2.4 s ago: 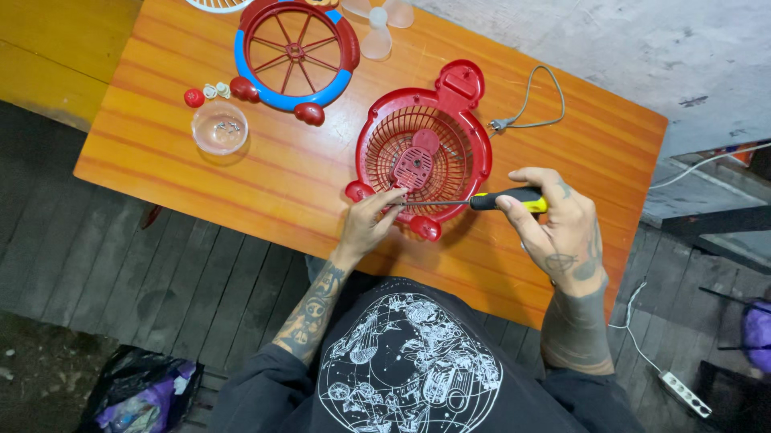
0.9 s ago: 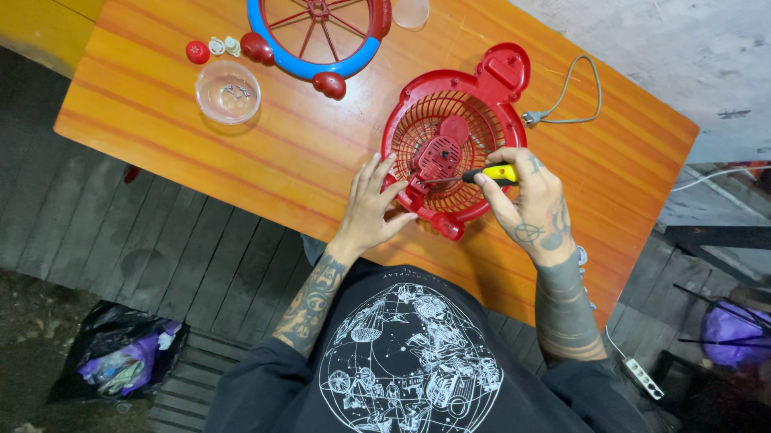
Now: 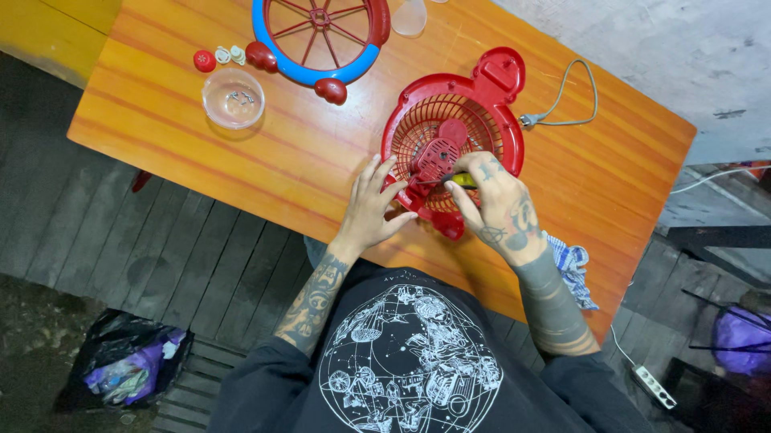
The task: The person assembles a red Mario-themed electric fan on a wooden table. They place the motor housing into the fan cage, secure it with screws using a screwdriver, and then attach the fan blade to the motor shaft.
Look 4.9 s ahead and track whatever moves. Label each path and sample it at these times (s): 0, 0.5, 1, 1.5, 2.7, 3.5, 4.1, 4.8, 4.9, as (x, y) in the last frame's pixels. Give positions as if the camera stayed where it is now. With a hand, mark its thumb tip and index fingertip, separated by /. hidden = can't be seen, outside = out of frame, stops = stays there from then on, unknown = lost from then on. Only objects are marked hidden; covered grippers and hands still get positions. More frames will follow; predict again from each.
red fan cage with motor housing: (451, 149) (454, 149) (463, 156) (460, 162) (456, 154) stops
left hand: (414, 215)/(403, 183) (414, 214)/(405, 182) (418, 217)/(412, 193) (402, 220)/(415, 174) (401, 168)/(425, 167) stops
right hand: (452, 185)/(460, 169) (460, 196)/(462, 170) (459, 184)/(469, 166) (459, 187)/(482, 176) (442, 178)/(478, 166) (442, 183)/(474, 157) (435, 186)/(468, 162) (436, 185)/(468, 165) (436, 190)/(477, 161)

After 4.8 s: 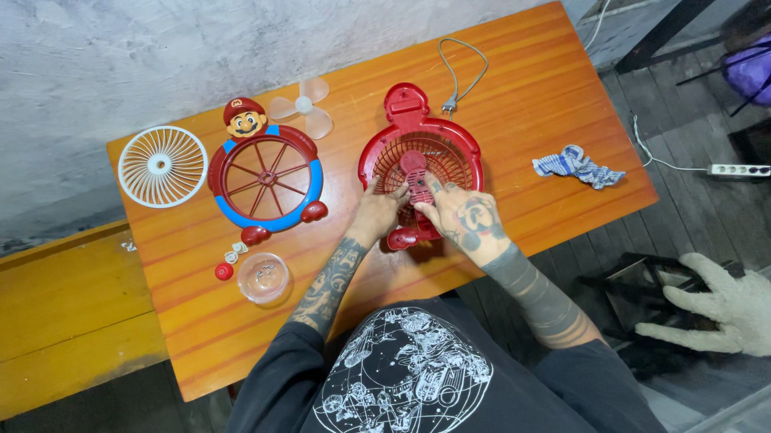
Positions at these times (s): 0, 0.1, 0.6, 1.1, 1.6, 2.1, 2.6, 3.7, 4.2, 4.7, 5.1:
yellow and black screwdriver: hidden hidden hidden hidden hidden hidden hidden (436, 204) (466, 198) (489, 194) (487, 197)
left hand: (391, 213)/(407, 197) (392, 210)/(408, 196) (391, 212)/(407, 198) (389, 216)/(406, 200) (390, 213)/(408, 196) (388, 213)/(407, 197) (388, 212)/(406, 198) (392, 210)/(408, 198) (392, 210)/(406, 194) (378, 166)/(368, 128) (376, 165)/(365, 136)
right hand: (425, 207)/(433, 177) (428, 212)/(435, 172) (429, 204)/(432, 176) (427, 214)/(428, 195) (423, 213)/(440, 202) (432, 219)/(432, 199) (432, 222)/(430, 200) (425, 203)/(445, 190) (465, 192)/(485, 190) (474, 212)/(496, 190) (469, 212)/(491, 194)

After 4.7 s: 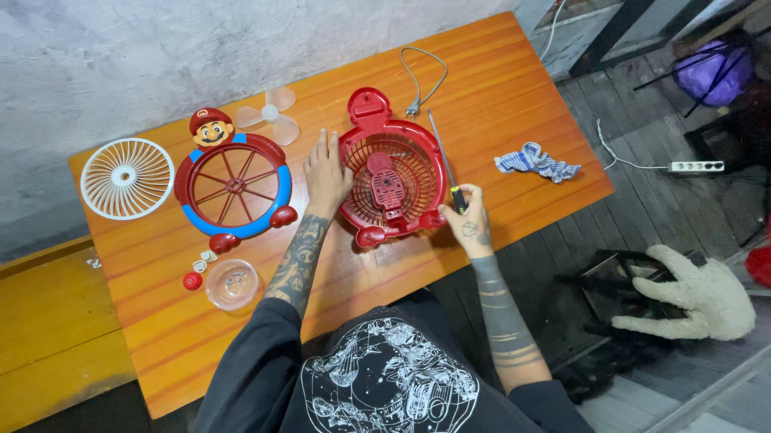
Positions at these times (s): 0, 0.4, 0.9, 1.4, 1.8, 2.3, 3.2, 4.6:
red fan cage with motor housing: (390, 176) (389, 176) (389, 178) (387, 186) (382, 188) (374, 184) stops
yellow and black screwdriver: (454, 189) (452, 192) (443, 142) (424, 134) (415, 159) (293, 228) (201, 252) (360, 203)
left hand: (345, 169)/(332, 132) (344, 168)/(330, 141) (371, 211)/(338, 202) (402, 229)/(361, 238) (354, 237)/(310, 251) (248, 272)/(241, 255) (224, 298)/(210, 294) (293, 263)/(287, 255)
right hand: (441, 207)/(460, 184) (436, 208)/(456, 189) (446, 149)/(443, 137) (431, 137)/(422, 128) (426, 164)/(419, 150) (309, 229)/(297, 221) (212, 255)/(203, 231) (379, 196)/(382, 164)

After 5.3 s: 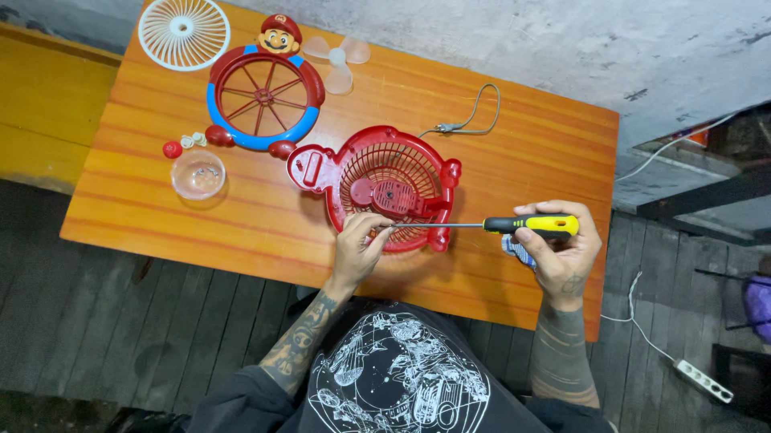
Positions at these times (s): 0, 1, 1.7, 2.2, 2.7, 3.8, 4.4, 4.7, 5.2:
red fan cage with motor housing: (385, 191) (371, 186) (377, 181) stops
yellow and black screwdriver: (500, 225) (385, 153) (343, 132) (335, 132) (338, 136) (333, 133) (325, 132) (323, 137) (314, 128)
small metal screw: (390, 226) (321, 158) (300, 145) (294, 148) (295, 151) (295, 144) (293, 141) (295, 140) hidden
left hand: (390, 229)/(388, 223) (328, 198)/(315, 177) (320, 196)/(309, 175) (321, 196)/(312, 177) (322, 196)/(312, 178) (323, 194)/(315, 175) (324, 193)/(316, 174) (323, 193)/(316, 175) (319, 193)/(282, 173)
right hand: (522, 230)/(544, 209) (397, 162)/(406, 129) (353, 141)/(350, 109) (345, 139)/(340, 107) (348, 142)/(344, 111) (343, 141)/(335, 111) (336, 142)/(324, 113) (333, 151)/(320, 124) (317, 145)/(315, 113)

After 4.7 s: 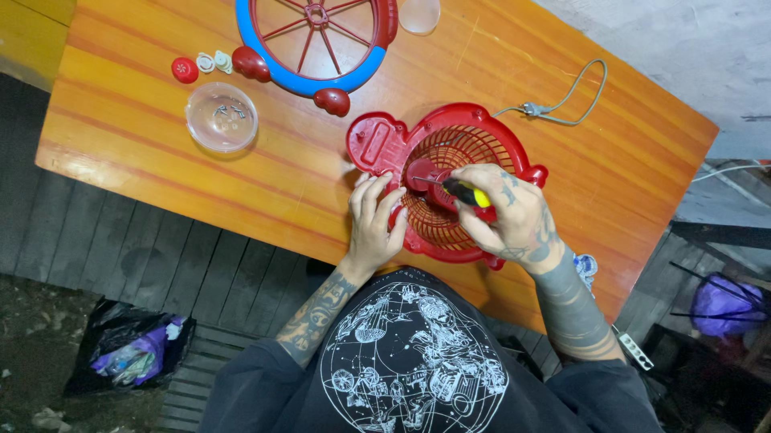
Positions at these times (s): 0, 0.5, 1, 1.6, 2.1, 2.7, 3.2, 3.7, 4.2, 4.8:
red fan cage with motor housing: (455, 183) (455, 182) (451, 181) (444, 183) (440, 182) stops
yellow and black screwdriver: (455, 188) (456, 184) (455, 186) (458, 197) (452, 229) (454, 224) hidden hidden hidden hidden
left hand: (404, 211)/(402, 189) (398, 207)/(365, 182) (401, 211)/(384, 173) stops
right hand: (461, 204)/(461, 174) (450, 203)/(468, 169) (452, 204)/(460, 158) (456, 196)/(478, 171) (439, 229)/(451, 194) (435, 232)/(450, 201) (419, 213)/(433, 189) (428, 210)/(446, 178) (426, 201)/(436, 169) (426, 200)/(441, 165)

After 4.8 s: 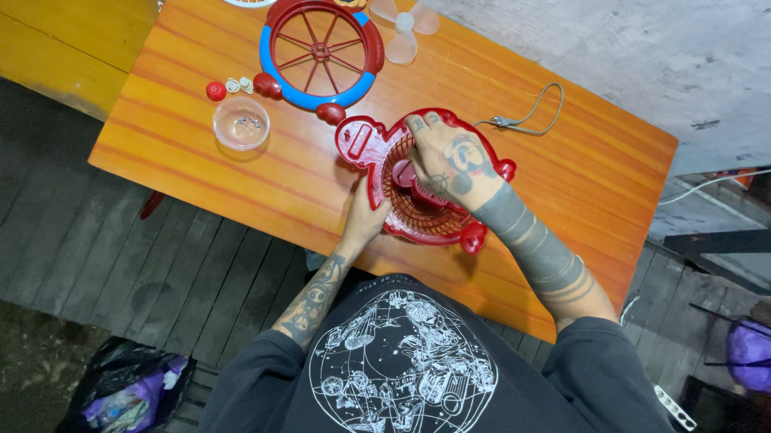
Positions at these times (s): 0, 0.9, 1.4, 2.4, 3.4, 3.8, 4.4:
yellow and black screwdriver: hidden hidden hidden (411, 159) (433, 158) (456, 153) (433, 146)
left hand: (387, 200)/(379, 170) (387, 200)/(379, 169) (387, 198)/(378, 169) (385, 197)/(376, 168) (401, 203)/(399, 179) (400, 204)/(401, 184) (401, 203)/(396, 195)
right hand: (409, 148)/(418, 119) (402, 165)/(404, 147) (413, 177)/(406, 157) (402, 172)/(404, 156) (433, 169)/(422, 140) (436, 151)/(454, 130) (420, 158)/(428, 131)

